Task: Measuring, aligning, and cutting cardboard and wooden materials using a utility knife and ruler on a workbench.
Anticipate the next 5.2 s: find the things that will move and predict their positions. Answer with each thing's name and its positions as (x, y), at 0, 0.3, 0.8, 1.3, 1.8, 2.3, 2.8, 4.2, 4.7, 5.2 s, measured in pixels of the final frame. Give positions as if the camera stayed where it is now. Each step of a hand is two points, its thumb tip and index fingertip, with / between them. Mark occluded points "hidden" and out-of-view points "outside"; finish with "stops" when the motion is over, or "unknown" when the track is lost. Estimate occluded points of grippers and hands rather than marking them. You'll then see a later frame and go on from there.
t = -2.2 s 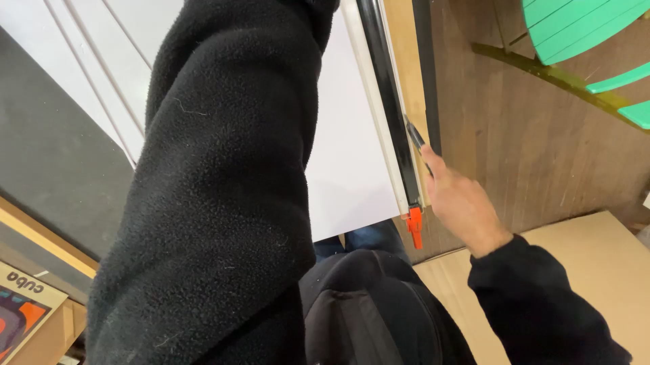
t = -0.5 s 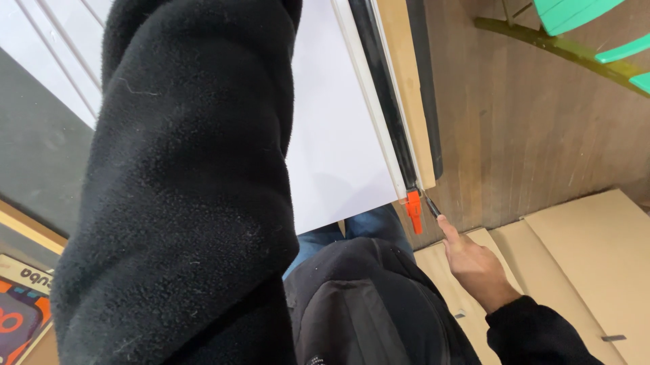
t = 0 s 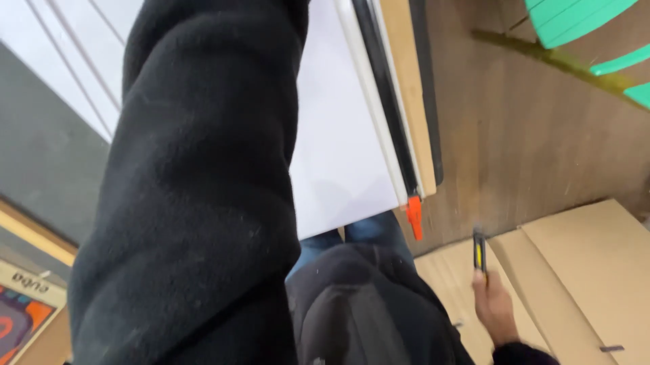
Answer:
yellow and black utility knife: (479, 255) (375, 170) (343, 174) stops
orange spring clamp: (415, 216) (415, 216) (415, 216) (415, 216) (415, 216) (415, 216) (415, 216) (348, 207) (284, 153) (284, 153)
thin white strip: hidden hidden (407, 85) (407, 94) (354, 152) (233, 157) (242, 135) stops
large white cardboard sheet: (330, 106) (330, 106) (330, 106) (330, 106) (330, 106) (330, 106) (330, 106) (330, 106) (262, 105) (247, 90)
wide light wooden board: (409, 86) (409, 86) (409, 86) (409, 86) (409, 86) (409, 86) (409, 86) (409, 86) (424, 91) (415, 80)
right hand: (475, 274)/(477, 277) (378, 199)/(386, 193) (407, 162)/(432, 150) (411, 149)/(422, 143) (358, 194)/(357, 178) (266, 234)/(269, 222) (420, 251)/(439, 249) (331, 236)/(368, 213) (434, 183)/(442, 174) (437, 175)/(437, 169)

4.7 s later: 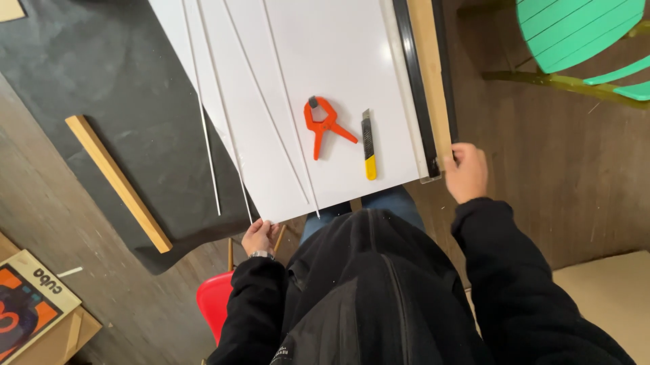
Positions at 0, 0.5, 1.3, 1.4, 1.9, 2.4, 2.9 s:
green slatted chair: (584, 43) (584, 43) (584, 43) (584, 43) (584, 43) (629, 22) (615, 29)
large white cardboard sheet: (305, 91) (292, 88) (290, 88) (289, 88) (283, 89) stops
wide light wooden board: (434, 81) (426, 83) (428, 84) (428, 84) (421, 71) stops
left hand: (266, 221)/(267, 218) (260, 220)/(260, 217) (256, 217)/(254, 218) (256, 217)/(253, 218) (260, 222)/(268, 225) (377, 229)/(367, 235) (372, 247)/(361, 250)
right hand: (445, 156)/(451, 149) (447, 164)/(448, 162) (450, 164)/(450, 164) (451, 163)/(452, 164) (589, 129)/(585, 134) outside outside/(637, 103)

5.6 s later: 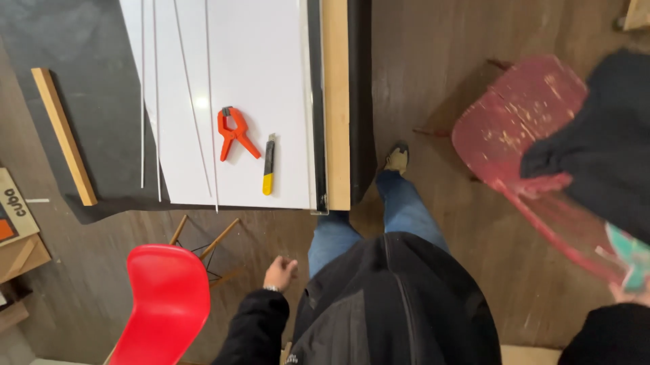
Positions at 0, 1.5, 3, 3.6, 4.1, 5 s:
orange spring clamp: (235, 133) (235, 133) (321, 227) (322, 244) (324, 230) (307, 256)
worn dark red wooden chair: (523, 132) (405, 241) stops
long black metal ruler: (317, 106) (317, 106) (317, 106) (305, 139) (308, 154) (308, 153)
left hand: (294, 260)/(291, 262) (225, 155)/(207, 141) (227, 155)/(231, 149) (300, 158)/(304, 122) (295, 163)/(305, 128) (295, 159)/(303, 128)
right hand: (649, 207)/(635, 211) (305, 219)/(310, 209) (295, 227)/(308, 223) (304, 234)/(310, 230) (309, 220)/(315, 217) (285, 265)/(295, 250)

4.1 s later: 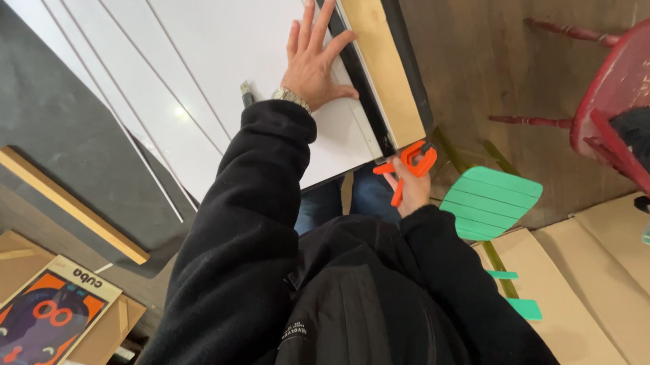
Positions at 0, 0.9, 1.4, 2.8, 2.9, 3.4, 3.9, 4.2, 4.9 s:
orange spring clamp: (407, 167) (394, 205) (391, 208) (394, 167) (392, 166) (389, 157) (388, 157) (388, 157) (379, 160)
long black metal ruler: (361, 81) (359, 79) (356, 80) (357, 78) (357, 79) (355, 78) (355, 78) (356, 76) (345, 26)
left hand: (355, 97)/(355, 37) (353, 92)/(353, 39) (352, 93)/(350, 37) (354, 94)/(353, 38) (353, 95)/(353, 40) (354, 94)/(352, 39) (353, 92)/(351, 39) (353, 92)/(351, 37) (248, 139)/(227, 144)
right hand: (397, 162)/(401, 155) (382, 224)/(383, 203) (381, 224)/(385, 202) (392, 177)/(401, 174) (389, 175)/(400, 174) (385, 169)/(392, 164) (382, 168)/(391, 164) (379, 167)/(391, 163) (401, 202)/(412, 197)

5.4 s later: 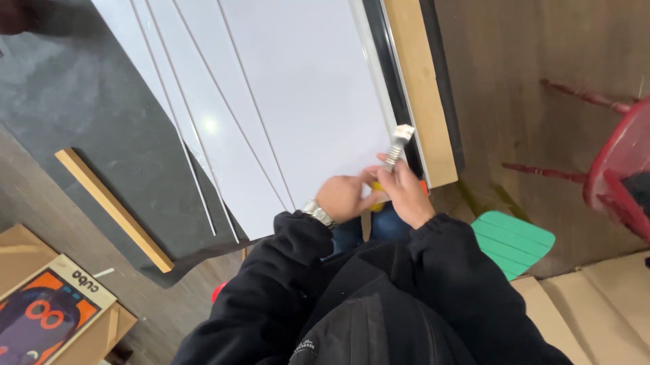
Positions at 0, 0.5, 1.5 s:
yellow and black utility knife: (391, 164) (434, 119) (433, 115)
left hand: (371, 181)/(359, 174) outside outside
right hand: (382, 173)/(381, 160) (428, 114)/(420, 127) (425, 113)/(419, 127)

